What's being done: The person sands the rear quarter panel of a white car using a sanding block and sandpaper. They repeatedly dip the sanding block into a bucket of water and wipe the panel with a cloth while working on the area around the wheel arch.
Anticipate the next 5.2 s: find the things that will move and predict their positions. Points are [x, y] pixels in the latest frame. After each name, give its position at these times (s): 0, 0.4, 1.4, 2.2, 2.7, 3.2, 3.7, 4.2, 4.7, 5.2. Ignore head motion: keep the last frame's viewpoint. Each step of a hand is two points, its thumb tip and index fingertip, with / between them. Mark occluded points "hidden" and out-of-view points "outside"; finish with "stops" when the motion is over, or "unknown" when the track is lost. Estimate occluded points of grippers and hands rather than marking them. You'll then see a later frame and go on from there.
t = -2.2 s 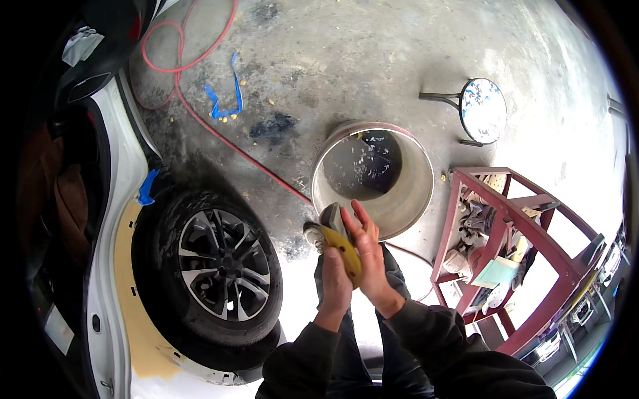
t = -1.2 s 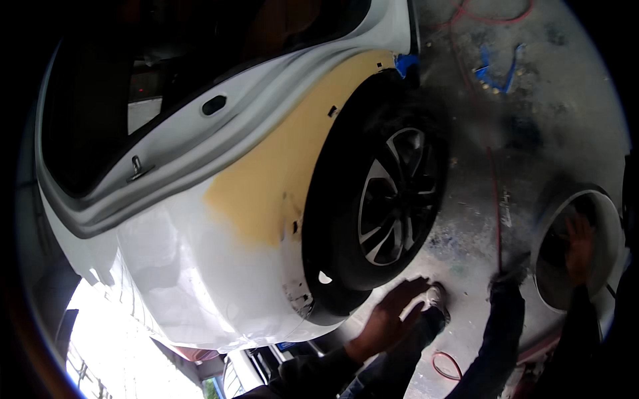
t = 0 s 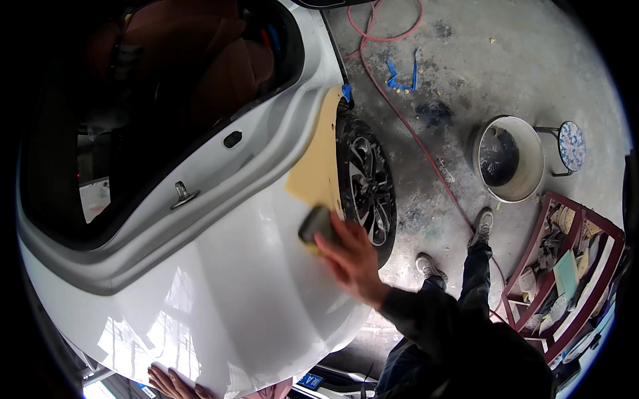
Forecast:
grey and yellow sanding block with sandpaper: [318, 230] [301, 230] [289, 188] [322, 198] [342, 244] [339, 252] [338, 249] [344, 257] [350, 270] [338, 263]
right hand: [322, 253]/[314, 234] [307, 243]/[294, 224] [293, 216]/[284, 188] [324, 227]/[320, 202] [341, 263]/[342, 240] [337, 272]/[339, 249] [332, 271]/[339, 244] [336, 265]/[346, 240] [343, 277]/[352, 252] [329, 277]/[339, 250]

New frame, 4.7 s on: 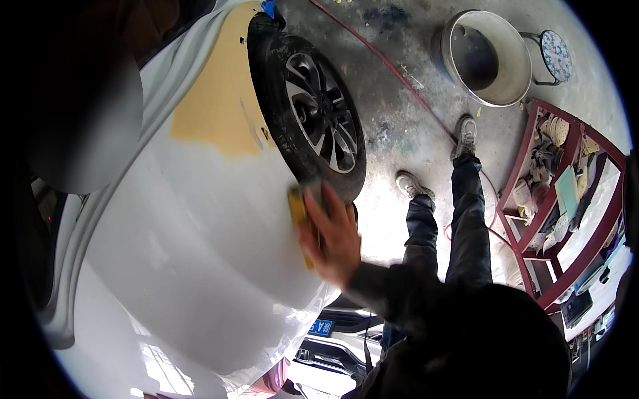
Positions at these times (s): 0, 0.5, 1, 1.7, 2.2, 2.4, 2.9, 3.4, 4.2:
grey and yellow sanding block with sandpaper: [308, 217] [288, 214] [263, 128] [272, 180] [207, 117] [203, 150] [247, 225] [224, 187] [228, 167]
left hand: outside/[157, 394] outside/[160, 393] outside/[158, 392] outside/[162, 397] outside/[162, 393] outside/[166, 394] outside/[160, 389] outside/[160, 388] [166, 385]/[134, 380]
right hand: [302, 228]/[304, 193] [283, 233]/[283, 196] [262, 134]/[266, 98] [274, 213]/[263, 175] [212, 153]/[190, 111] [215, 191]/[185, 147] [260, 240]/[229, 226] [239, 215]/[208, 189] [236, 191]/[205, 147]

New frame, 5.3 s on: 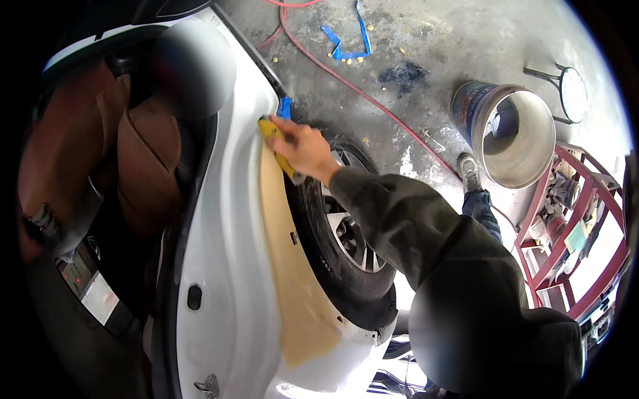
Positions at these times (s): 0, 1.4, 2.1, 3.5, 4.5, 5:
grey and yellow sanding block with sandpaper: [281, 148] [379, 322] [427, 278] [269, 174] [310, 323] [291, 211]
right hand: [271, 162]/[269, 138] [374, 323]/[356, 302] [421, 273]/[406, 245] [267, 180]/[260, 162] [328, 332]/[310, 337] [280, 217]/[276, 187]

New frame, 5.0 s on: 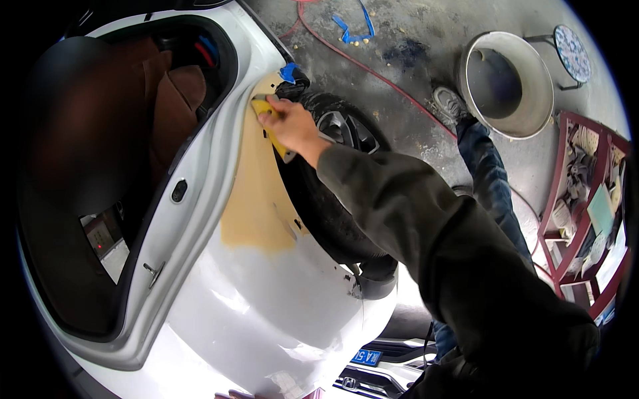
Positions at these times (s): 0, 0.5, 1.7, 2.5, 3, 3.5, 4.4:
grey and yellow sanding block with sandpaper: [273, 125] [365, 253] hidden [322, 191] [320, 257] [329, 286] [338, 294]
left hand: [259, 398]/[230, 393] [256, 396]/[231, 389] outside [292, 367]/[268, 383] [368, 294]/[340, 333] [375, 271]/[355, 316] [374, 276]/[355, 313]
right hand: [261, 126]/[263, 105] [364, 273]/[360, 242] [483, 93]/[476, 83] [365, 162]/[316, 214] [336, 238]/[335, 270] [343, 270]/[343, 297] [350, 276]/[348, 304]

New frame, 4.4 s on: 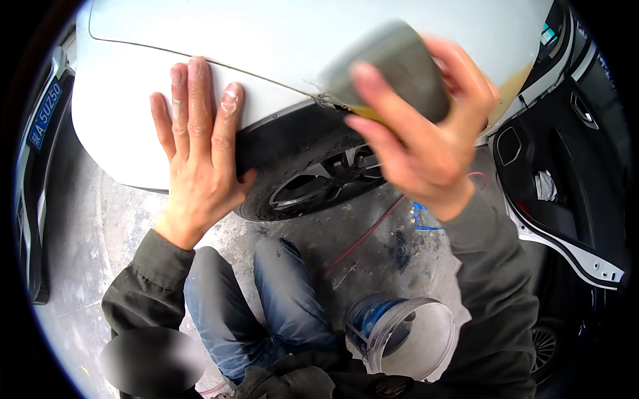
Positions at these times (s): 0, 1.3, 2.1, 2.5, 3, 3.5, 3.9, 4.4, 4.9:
grey and yellow sanding block with sandpaper: [389, 78] [381, 83] [374, 82] [380, 77] [379, 94] [443, 105] [505, 109] [415, 70] [404, 45]
left hand: [241, 160]/[237, 76] [233, 162]/[243, 83] [232, 158]/[238, 84] [228, 159]/[240, 85] [228, 156]/[245, 87] [239, 151]/[248, 89] [222, 160]/[231, 103] [231, 157]/[239, 112] [234, 156]/[252, 115]
right hand: [362, 119]/[351, 76] [351, 124]/[338, 89] [363, 118]/[358, 90] [364, 117]/[358, 88] [368, 117]/[351, 106] [413, 122]/[426, 99] [480, 104]/[503, 82] [392, 93]/[418, 56] [382, 80]/[389, 23]

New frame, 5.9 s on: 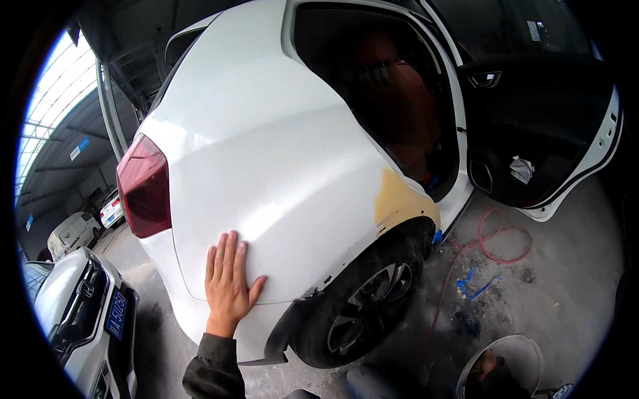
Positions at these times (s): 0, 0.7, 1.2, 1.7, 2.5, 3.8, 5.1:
grey and yellow sanding block with sandpaper: hidden [450, 357] [465, 339] [487, 310] [413, 196] [314, 281] [333, 264]
left hand: [264, 275]/[242, 241] [270, 280]/[239, 254] [290, 300]/[264, 275] [319, 305]/[317, 275] [326, 310]/[338, 279] [290, 330]/[303, 308] [279, 337]/[286, 322]
right hand: [483, 349]/[473, 351] [457, 344]/[459, 339] [451, 370]/[454, 359] [490, 320]/[472, 309] [423, 212]/[399, 188] [323, 294]/[301, 289] [343, 275]/[331, 265]

